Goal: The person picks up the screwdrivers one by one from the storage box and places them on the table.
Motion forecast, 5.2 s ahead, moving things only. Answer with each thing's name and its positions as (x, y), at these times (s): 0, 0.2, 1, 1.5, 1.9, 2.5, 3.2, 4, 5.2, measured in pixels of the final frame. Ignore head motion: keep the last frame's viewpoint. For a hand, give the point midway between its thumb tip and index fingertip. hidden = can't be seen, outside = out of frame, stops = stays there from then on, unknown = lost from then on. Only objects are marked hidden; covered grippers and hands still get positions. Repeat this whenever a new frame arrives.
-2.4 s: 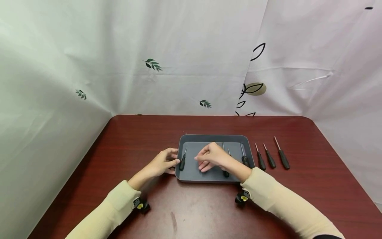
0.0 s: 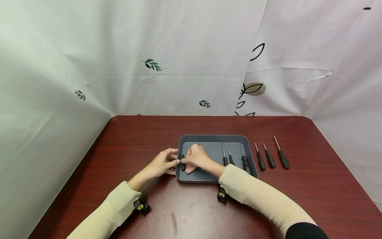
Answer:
small black-handled screwdriver: (183, 162) (183, 162) (184, 162) (185, 162) (185, 160) (187, 159) (192, 157) (199, 154) (212, 154)
right hand: (179, 164) (179, 164) (180, 165) (180, 166) (179, 163) (183, 160) (188, 158) (195, 154) (209, 154)

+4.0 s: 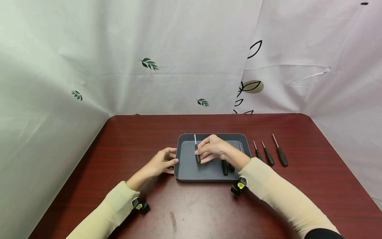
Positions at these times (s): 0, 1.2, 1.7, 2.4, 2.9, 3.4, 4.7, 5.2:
small black-handled screwdriver: (197, 153) (210, 153) (215, 152) (224, 153) (229, 153) (232, 153) (245, 153) (251, 152)
right hand: (194, 153) (207, 153) (213, 153) (222, 154) (228, 154) (231, 155) (243, 154) (250, 153)

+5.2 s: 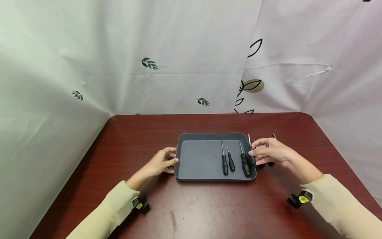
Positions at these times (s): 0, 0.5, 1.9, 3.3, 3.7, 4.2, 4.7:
small black-handled screwdriver: (251, 152) (257, 153) (268, 152) (285, 147) (289, 148) (293, 149) (293, 148)
right hand: (250, 153) (255, 153) (268, 153) (287, 148) (291, 149) stops

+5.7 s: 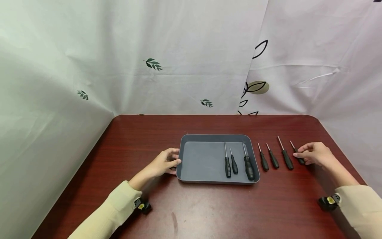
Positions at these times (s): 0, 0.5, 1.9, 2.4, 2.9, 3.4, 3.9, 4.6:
left hand: (177, 157) (177, 157) (182, 154) (195, 158) (207, 160) (213, 163) (218, 163) (223, 162)
right hand: (297, 156) (297, 155) (284, 149) (261, 152) (252, 152) stops

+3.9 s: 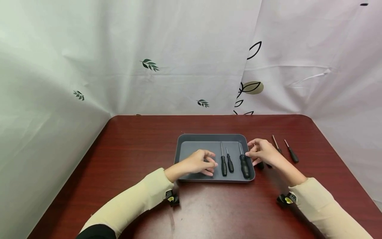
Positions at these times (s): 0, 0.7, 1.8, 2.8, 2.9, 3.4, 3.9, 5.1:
medium black-handled screwdriver: (223, 161) (223, 161) (223, 162) (223, 162) (223, 162) (223, 163) (222, 161) (214, 157)
left hand: (214, 162) (219, 161) (223, 164) (223, 166) (223, 167) (222, 167) (222, 167) (214, 161)

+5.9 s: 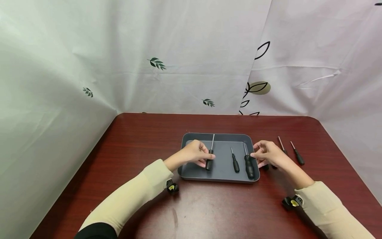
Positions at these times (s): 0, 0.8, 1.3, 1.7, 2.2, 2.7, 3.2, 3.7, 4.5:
medium black-handled screwdriver: (211, 155) (197, 151) (190, 150) (186, 150) (179, 148) (173, 149) (171, 152) (170, 154) (171, 157)
left hand: (209, 158) (196, 155) (188, 153) (183, 153) (176, 151) (170, 152) (168, 154) (168, 157) (168, 160)

